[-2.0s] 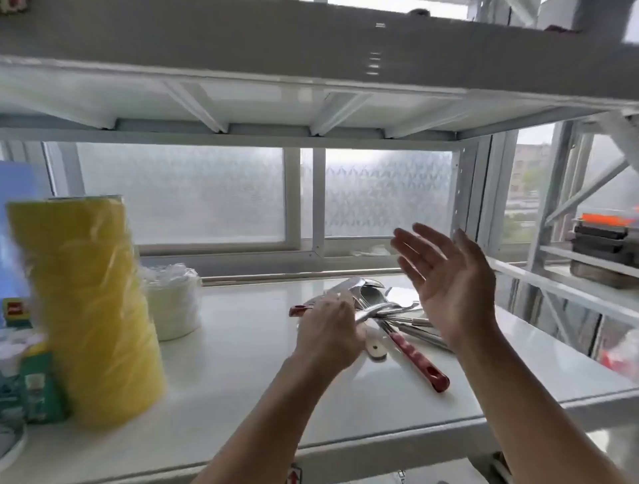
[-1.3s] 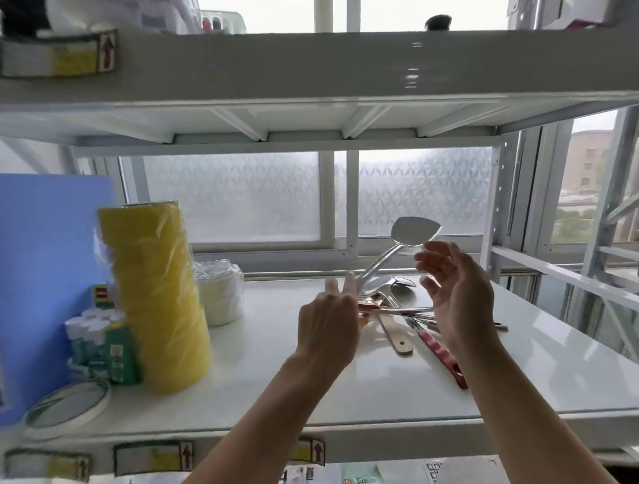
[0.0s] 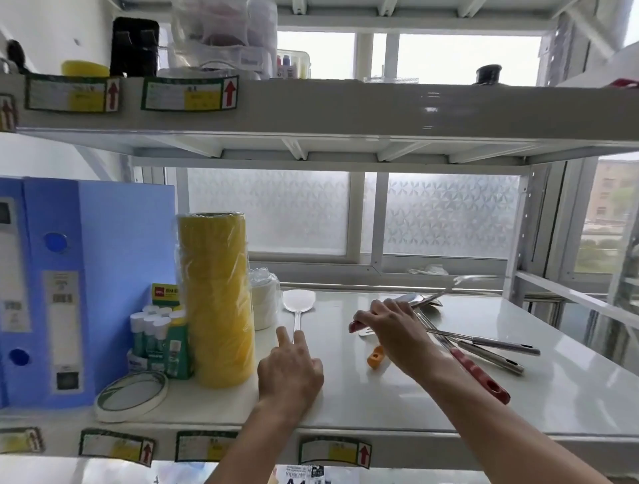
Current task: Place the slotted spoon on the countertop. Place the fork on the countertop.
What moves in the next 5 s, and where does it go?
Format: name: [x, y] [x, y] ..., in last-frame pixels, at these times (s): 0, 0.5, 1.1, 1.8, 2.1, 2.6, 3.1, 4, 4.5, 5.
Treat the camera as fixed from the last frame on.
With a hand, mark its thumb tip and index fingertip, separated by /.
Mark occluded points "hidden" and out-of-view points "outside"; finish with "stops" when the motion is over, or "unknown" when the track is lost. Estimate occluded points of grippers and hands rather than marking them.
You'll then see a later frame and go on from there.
steel spatula with red-backed handle: [419, 303] [359, 277] [318, 312] [307, 325] [310, 328] stops
steel spatula with red handle: [444, 341] [444, 341] [444, 341] [444, 341] [444, 341] [444, 341] [444, 341] [444, 341] [442, 344] [358, 311]
slotted steel turner: [454, 335] [454, 335] [454, 335] [454, 335] [454, 335] [440, 334] [448, 335] [494, 338] [509, 352] [509, 352]
left hand: [310, 353]/[298, 335] [325, 339]/[326, 342] [303, 345]/[300, 336] [301, 347]/[299, 336] [314, 345]/[315, 323] [338, 358]/[335, 341] [334, 358]/[331, 347] [333, 357]/[330, 348] [328, 353]/[316, 332] [329, 358]/[321, 339]
right hand: [379, 332]/[354, 324] [340, 358]/[339, 353] [331, 360]/[327, 354] [330, 355]/[304, 346] [341, 344]/[317, 329] [504, 334]/[489, 331] [495, 350]/[497, 349] [526, 346]/[526, 361] [447, 351]/[472, 363] [372, 333]/[365, 319]

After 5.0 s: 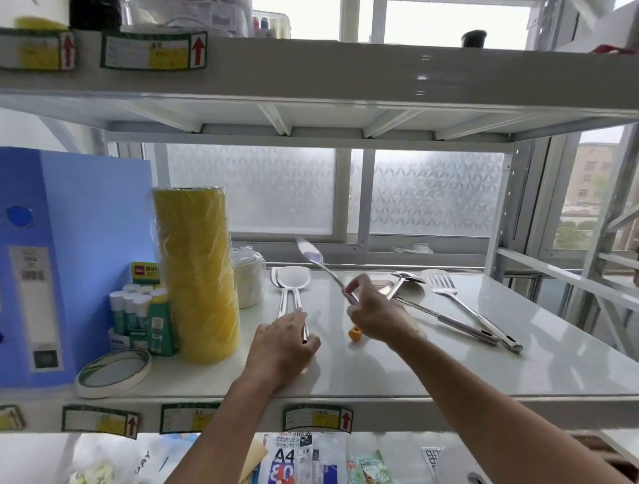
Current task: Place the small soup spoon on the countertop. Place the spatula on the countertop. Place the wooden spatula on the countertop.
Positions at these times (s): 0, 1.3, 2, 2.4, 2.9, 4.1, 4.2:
steel spatula with red handle: [341, 285] [314, 302] stops
wooden spatula: [384, 290] [384, 290] [384, 290] [384, 290] [384, 290] [397, 307] [390, 305]
slotted steel turner: [429, 312] [429, 312] [429, 312] [429, 312] [436, 300] [460, 307] [460, 307]
steel ladle with orange handle: [390, 293] [456, 264] [522, 314] [529, 316] stops
left hand: [313, 332]/[306, 315] [339, 330]/[341, 316] [328, 331]/[330, 315] [321, 328]/[323, 313] [323, 328]/[326, 313] [317, 326]/[324, 315] [318, 326]/[325, 315]
right hand: [356, 307]/[349, 294] [461, 291]/[464, 286] [559, 337]/[549, 333] [485, 305]/[474, 296] [448, 314]/[443, 314] [383, 331]/[377, 338] [370, 330]/[370, 330]

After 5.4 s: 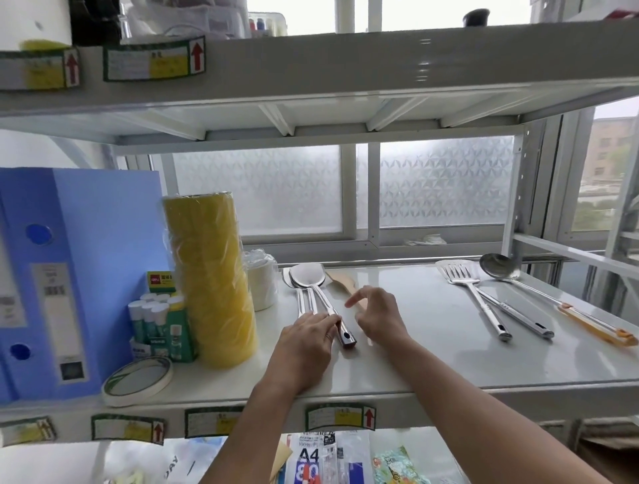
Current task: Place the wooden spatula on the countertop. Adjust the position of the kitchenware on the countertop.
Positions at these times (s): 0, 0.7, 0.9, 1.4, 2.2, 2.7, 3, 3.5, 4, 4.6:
steel spatula: [301, 303] [301, 303] [300, 298] [296, 302] [293, 304] [292, 306] [292, 305] [290, 306] stops
steel spatula with red-backed handle: [313, 303] [313, 303] [313, 303] [317, 301] [334, 299] stops
steel spatula with red handle: [326, 302] [324, 302] [322, 297] [325, 300] [340, 299] stops
wooden spatula: [353, 292] [330, 292] [332, 293] [334, 295] [349, 297] stops
left hand: [334, 324]/[340, 312] [326, 320]/[335, 313] [306, 328]/[318, 306] [306, 329]/[305, 306] [303, 330]/[305, 317] [307, 329]/[299, 309] [302, 326]/[297, 307] [300, 328]/[294, 307] [301, 328]/[298, 309] [303, 330]/[303, 315]
right hand: [369, 316]/[347, 307] [338, 312]/[328, 308] [316, 325]/[308, 307] [316, 328]/[316, 308] [327, 325]/[328, 308] [323, 329]/[329, 307] stops

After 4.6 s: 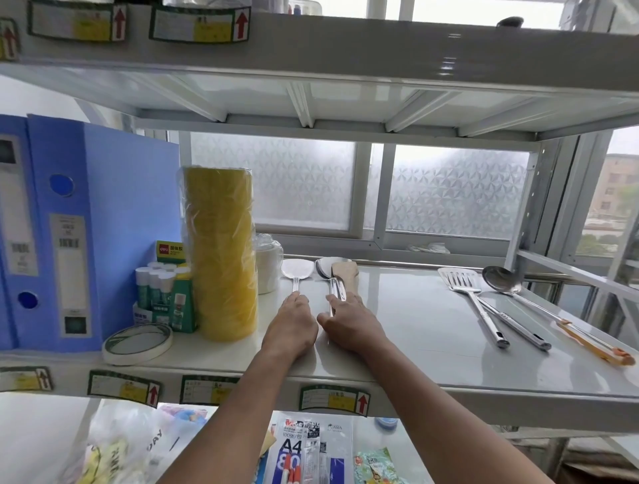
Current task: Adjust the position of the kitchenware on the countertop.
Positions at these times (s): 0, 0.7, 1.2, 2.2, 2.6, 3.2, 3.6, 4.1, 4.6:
steel spatula with red handle: [340, 289] [341, 290] [341, 288] [374, 293] [378, 293] [380, 294] stops
wooden spatula: [350, 286] [350, 287] [352, 288] [384, 295] [390, 295] [392, 294] [391, 295] [392, 294] [403, 300]
left hand: [303, 315]/[304, 302] [311, 307]/[314, 292] [334, 314]/[339, 314] [353, 324]/[344, 312] [355, 331]/[345, 314] [353, 327]/[343, 320] [353, 327]/[340, 326] stops
right hand: [321, 314]/[329, 295] [321, 313]/[328, 297] [345, 315]/[340, 320] [377, 317]/[372, 306] [380, 319]/[377, 306] [381, 318]/[379, 301] [381, 319]/[379, 304] [378, 313]/[382, 298] [402, 293]/[399, 319]

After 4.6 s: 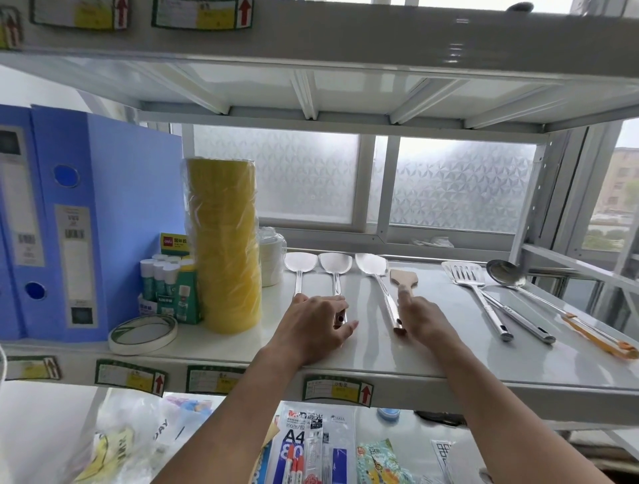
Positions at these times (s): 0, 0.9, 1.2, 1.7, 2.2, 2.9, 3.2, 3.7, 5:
wooden spatula: [406, 293] [419, 296] stops
left hand: [357, 318]/[342, 319] [335, 298]/[325, 314] [339, 301]/[324, 310] [339, 302]/[323, 308] [344, 304]/[322, 307] [343, 305]/[321, 306] [343, 304]/[321, 304] [343, 297]/[325, 306] [345, 297]/[328, 310]
right hand: [405, 286]/[402, 312] [384, 313]/[375, 299] [386, 315]/[378, 298] [389, 317]/[378, 313] [385, 314]/[376, 312] [377, 317]/[376, 315] [388, 301]/[384, 294] [425, 314]/[425, 328] [431, 319]/[428, 330]

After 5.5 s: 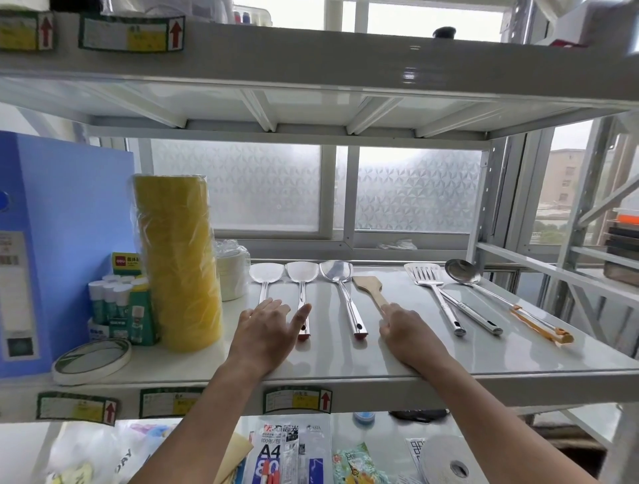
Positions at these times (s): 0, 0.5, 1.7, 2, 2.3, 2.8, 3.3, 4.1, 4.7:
right hand: [388, 321]/[386, 323] [388, 316]/[384, 323] [390, 318]/[385, 327] [388, 313]/[383, 302] [452, 319]/[444, 305] [450, 320]/[447, 315] [449, 325]/[445, 313] [469, 322]/[457, 306] [489, 327]/[483, 322]

